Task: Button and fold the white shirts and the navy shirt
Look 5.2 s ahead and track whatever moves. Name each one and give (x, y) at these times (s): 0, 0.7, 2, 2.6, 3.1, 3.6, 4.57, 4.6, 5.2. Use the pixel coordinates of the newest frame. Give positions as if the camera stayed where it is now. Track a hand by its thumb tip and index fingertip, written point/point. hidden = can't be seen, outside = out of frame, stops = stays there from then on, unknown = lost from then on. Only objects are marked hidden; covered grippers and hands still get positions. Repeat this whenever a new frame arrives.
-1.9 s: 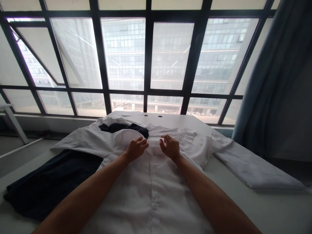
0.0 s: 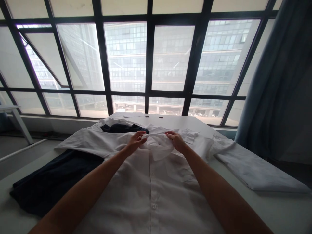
left hand: (148, 139)/(146, 134) (156, 152)/(159, 150) (153, 144)/(155, 139) (139, 137)/(141, 137) (144, 139)/(144, 140) (145, 134)/(145, 135) (160, 153)/(157, 150) (161, 152)/(156, 150) (137, 134)/(137, 128)
right hand: (166, 135)/(165, 133) (158, 136)/(156, 132) (160, 146)/(156, 140) (168, 144)/(162, 143) (164, 142)/(158, 140) (165, 143)/(158, 141) (162, 145)/(160, 146) (163, 145)/(161, 146) (177, 141)/(177, 133)

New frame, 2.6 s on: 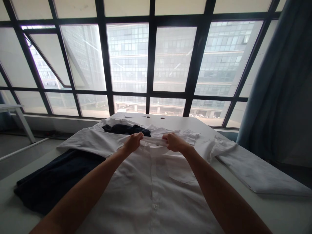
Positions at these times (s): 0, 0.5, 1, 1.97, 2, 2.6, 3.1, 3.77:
white long-sleeved button-up shirt: (152, 173) (152, 173) (151, 173) (151, 174) (151, 174) (151, 173) (151, 171) (155, 164)
left hand: (140, 137)/(142, 138) (145, 139)/(145, 140) (146, 134)/(146, 135) (161, 153)/(158, 151) (162, 153)/(158, 151) (139, 134)/(138, 128) (130, 140)/(131, 135) (126, 123)/(124, 122)
right hand: (169, 145)/(163, 144) (165, 142)/(159, 141) (167, 144)/(160, 142) (164, 146)/(161, 146) (164, 146)/(162, 146) (178, 142)/(178, 134) (193, 150)/(190, 143) (203, 134)/(205, 133)

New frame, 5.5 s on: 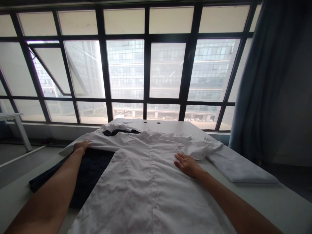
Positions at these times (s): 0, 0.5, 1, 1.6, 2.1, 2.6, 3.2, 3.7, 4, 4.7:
right hand: (175, 162)/(174, 156) (177, 162)/(175, 157) (168, 169)/(171, 171) (195, 210)/(182, 185) (180, 193)/(173, 176) (179, 198)/(173, 178) outside/(151, 200) (168, 233)/(151, 199) outside/(151, 199) outside/(151, 200)

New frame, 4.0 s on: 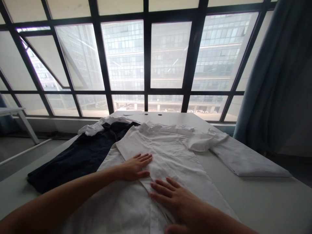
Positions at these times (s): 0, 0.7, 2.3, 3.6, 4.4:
white long-sleeved button-up shirt: (151, 170) (152, 167) (150, 161) (148, 173) (149, 173)
left hand: (147, 174)/(153, 159) (146, 153)/(147, 145) unknown
right hand: outside/(148, 194) outside/(149, 196) (163, 221)/(148, 194) (198, 125)/(197, 122) (174, 163)/(167, 160)

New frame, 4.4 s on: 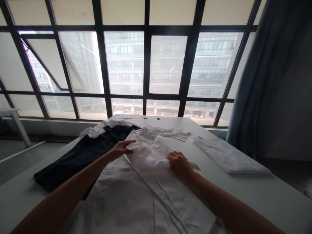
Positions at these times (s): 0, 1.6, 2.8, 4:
left hand: (134, 153)/(136, 142) (125, 161)/(128, 155) (106, 137)/(103, 131) (112, 167)/(110, 170)
right hand: (173, 163)/(167, 161) (181, 148)/(180, 146) (183, 148)/(181, 147) (181, 149)/(176, 146)

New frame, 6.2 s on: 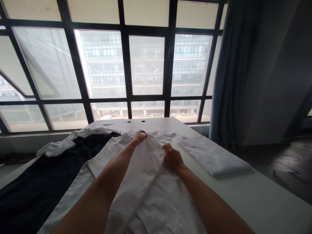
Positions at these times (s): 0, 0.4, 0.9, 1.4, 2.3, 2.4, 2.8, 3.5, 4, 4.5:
white long-sleeved button-up shirt: (130, 177) (130, 177) (132, 174) (130, 177) (130, 194) (130, 199) (128, 205) (141, 204) (136, 213) (135, 214)
left hand: (147, 136)/(146, 134) (151, 138)/(152, 136) (158, 145)/(157, 143) (157, 147)/(157, 142) (93, 170)/(92, 163) (89, 177)/(87, 168) (70, 206)/(70, 197) (120, 214)/(109, 225) outside/(119, 208) outside/(124, 217)
right hand: (168, 152)/(162, 149) (169, 153)/(166, 154) (160, 157)/(160, 150) unknown

